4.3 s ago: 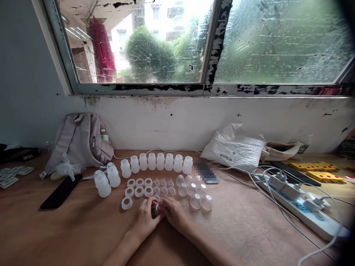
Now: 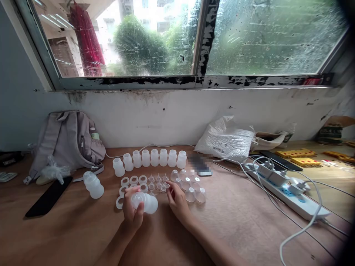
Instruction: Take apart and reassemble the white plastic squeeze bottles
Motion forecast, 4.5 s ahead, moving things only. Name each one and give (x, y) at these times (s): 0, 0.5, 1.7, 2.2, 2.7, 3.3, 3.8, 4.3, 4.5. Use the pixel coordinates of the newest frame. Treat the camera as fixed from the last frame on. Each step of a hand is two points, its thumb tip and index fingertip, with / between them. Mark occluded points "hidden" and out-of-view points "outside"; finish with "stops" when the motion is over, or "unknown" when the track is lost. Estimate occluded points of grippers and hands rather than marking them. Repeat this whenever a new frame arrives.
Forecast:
white plastic bottle: (146, 202) (154, 213) (123, 187) (147, 199) (153, 237) (146, 211) (156, 215) (158, 238) (152, 235)
white screw collar ring: (139, 200) (154, 207) (116, 179) (151, 187) (164, 213) (148, 191) (161, 202) (165, 211) (157, 207)
clear dome cap: (136, 199) (153, 203) (112, 175) (151, 182) (177, 183) (179, 194) stops
clear silicone nipple: hidden hidden (112, 175) (151, 181) (168, 205) (149, 183) (162, 198) (165, 206) (158, 197)
left hand: (141, 201)/(140, 189) (162, 223)/(160, 203) (131, 190)/(129, 183) (152, 210)/(150, 199) (155, 236)/(166, 231) (151, 207)/(156, 204) (163, 223)/(162, 205) (167, 241)/(169, 225) (159, 240)/(164, 228)
right hand: (168, 190)/(165, 183) (164, 197)/(164, 194) (152, 203)/(151, 207) (158, 191)/(158, 180) (183, 172)/(178, 176) (177, 194)/(176, 187) (151, 201)/(151, 200) (159, 220)/(155, 215) (162, 206)/(159, 192)

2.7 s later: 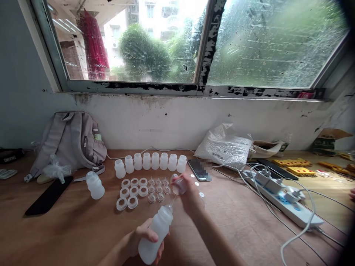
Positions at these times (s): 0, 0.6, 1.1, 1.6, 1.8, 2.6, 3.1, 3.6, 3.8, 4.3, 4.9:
white plastic bottle: (154, 238) (147, 213) (157, 216) (159, 239) (154, 235) (155, 228) (156, 221) (148, 235) (137, 225) (108, 173) (110, 176)
white screw collar ring: (165, 215) (149, 193) (161, 204) (165, 212) (158, 209) (158, 203) (159, 198) (165, 205) (168, 201) (161, 220) (158, 221)
clear dome cap: (179, 185) (179, 198) stops
clear silicone nipple: (169, 207) (151, 185) (163, 200) (167, 208) (160, 199) (159, 195) (160, 192) (169, 199) (172, 196) (162, 215) (159, 216)
left hand: (156, 237)/(167, 232) (153, 209)/(157, 206) (164, 225)/(162, 207) (168, 242)/(170, 227) (160, 240)/(165, 230) (160, 227)/(163, 218) (163, 216)/(163, 215) (156, 223)/(162, 223) (144, 222)/(147, 208) (112, 170)/(114, 158) (113, 176)/(112, 165)
right hand: (184, 175)/(180, 179) (177, 198)/(176, 191) (153, 202)/(153, 202) (161, 221)/(157, 215) (164, 207)/(161, 194) (166, 196)/(162, 190) (173, 189)/(165, 190) (172, 193)/(169, 193) (174, 191)/(170, 189) (157, 214)/(157, 215) (158, 226)/(157, 215)

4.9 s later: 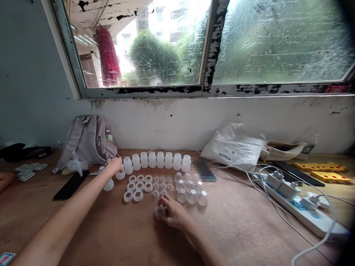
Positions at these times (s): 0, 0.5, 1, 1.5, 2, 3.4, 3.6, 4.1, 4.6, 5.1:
white plastic bottle: (108, 183) (108, 183) (108, 183) (108, 183) (108, 183) (105, 178) (108, 177) (163, 222) (167, 222) (175, 208)
white screw collar ring: (160, 212) (161, 211) (158, 208) (149, 198) (145, 197) stops
white screw collar ring: (105, 173) (105, 173) (105, 173) (105, 173) (105, 173) (104, 172) (105, 170) (168, 201) (174, 200) (181, 190)
clear dome cap: (103, 170) (103, 170) (103, 170) (103, 170) (103, 170) (103, 170) (104, 167) (170, 194) (176, 193) (183, 182)
clear silicone nipple: (161, 208) (162, 207) (159, 206) (171, 195) stops
clear silicone nipple: hidden hidden hidden hidden hidden hidden hidden (170, 194) (176, 193) (182, 184)
left hand: (122, 172)/(121, 162) (146, 187)/(149, 181) (159, 213)/(160, 204) (151, 202)/(151, 193) (151, 202)/(145, 186) (113, 179)/(98, 176) (114, 180)/(108, 179) (169, 219)/(169, 219) (175, 218)/(173, 223) (183, 210)/(180, 216)
right hand: (160, 217)/(159, 208) (162, 210)/(163, 209) (158, 207)/(162, 208) (171, 197)/(170, 193) (172, 196)/(171, 189) (167, 197)/(165, 192) (167, 195)/(165, 192) (169, 191)/(165, 187) (179, 187)/(175, 183) (188, 174)/(183, 174)

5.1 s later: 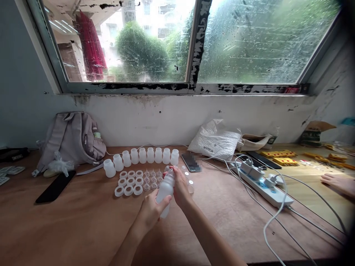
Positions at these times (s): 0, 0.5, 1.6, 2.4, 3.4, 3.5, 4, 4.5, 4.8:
white plastic bottle: (164, 197) (144, 215) (155, 206) (149, 210) (101, 177) stops
white screw collar ring: (169, 180) (149, 196) (161, 190) (150, 189) (157, 196) (157, 199) (153, 197) (150, 196) (148, 195)
clear dome cap: (170, 173) (197, 177) stops
clear silicone nipple: (170, 174) (151, 190) (163, 187) (151, 182) (158, 192) (157, 195) (154, 194) (152, 193) (150, 192)
left hand: (170, 197)/(168, 203) (151, 210)/(147, 216) (162, 215)/(158, 208) (150, 206)/(155, 207) (108, 178)/(100, 172) (105, 178)/(98, 173) (124, 187)/(121, 177) (154, 199)/(155, 188) (150, 196)/(150, 191)
right hand: (175, 166)/(171, 166) (198, 172)/(200, 168) (152, 189)/(156, 189) (157, 191)/(154, 184) (155, 188)/(158, 190) (153, 191)/(156, 192) (153, 194)/(155, 194) (152, 193)/(156, 196) (151, 192)/(153, 196)

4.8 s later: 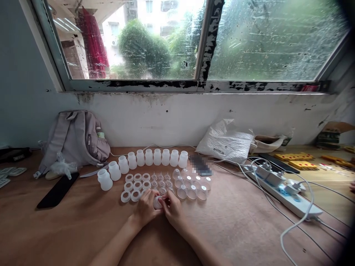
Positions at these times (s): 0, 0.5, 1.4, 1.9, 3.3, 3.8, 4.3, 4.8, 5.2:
white screw collar ring: (145, 195) (145, 195) (145, 195) (145, 195) (162, 193) (166, 191) (165, 192) (167, 194) (166, 196)
white screw collar ring: (158, 202) (152, 198) (118, 187) stops
clear silicone nipple: (160, 199) (161, 196) (157, 201) (156, 201) (164, 191) (166, 190) (166, 191) (168, 193) (167, 197)
left hand: (160, 203)/(160, 197) (154, 202)/(155, 192) (122, 183)/(121, 179) (142, 188)/(143, 185) (160, 190)/(162, 194) (164, 190)/(164, 186) (162, 190)/(163, 185) (168, 194)/(167, 187) (167, 195)/(167, 190)
right hand: (161, 198)/(164, 203) (163, 197)/(163, 195) (160, 202)/(159, 199) (164, 201)/(161, 199) (167, 196)/(168, 196) (171, 194)/(171, 195) (170, 194)/(171, 199) (171, 192)/(173, 196) (168, 193)/(168, 196)

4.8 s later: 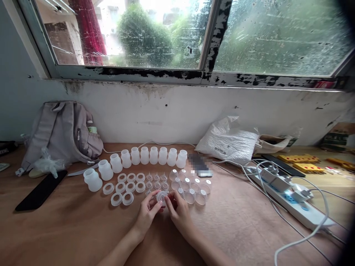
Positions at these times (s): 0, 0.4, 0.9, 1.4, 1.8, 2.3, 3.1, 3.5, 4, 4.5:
white screw collar ring: (162, 198) (161, 201) (162, 204) (160, 198) (162, 200) (165, 204) (155, 201) (153, 207) (156, 203) (150, 194)
clear silicone nipple: (163, 198) (162, 202) (163, 206) (161, 202) (163, 203) (165, 205) (159, 201) (156, 207) (156, 200) (148, 189)
left hand: (162, 201)/(162, 191) (161, 201)/(162, 195) (162, 199)/(163, 199) (161, 200)/(161, 195) (163, 205)/(165, 198) (164, 211)/(165, 200) (153, 194)/(160, 196) (159, 209)/(159, 205) (156, 204)/(157, 198) (147, 193)/(149, 190)
right hand: (166, 198)/(168, 202) (163, 199)/(163, 202) (163, 197)/(164, 202) (162, 199)/(161, 196) (164, 200)/(165, 200) (166, 202)/(168, 203) (163, 199)/(162, 205) (163, 204)/(164, 209) (176, 166)/(178, 162) unknown

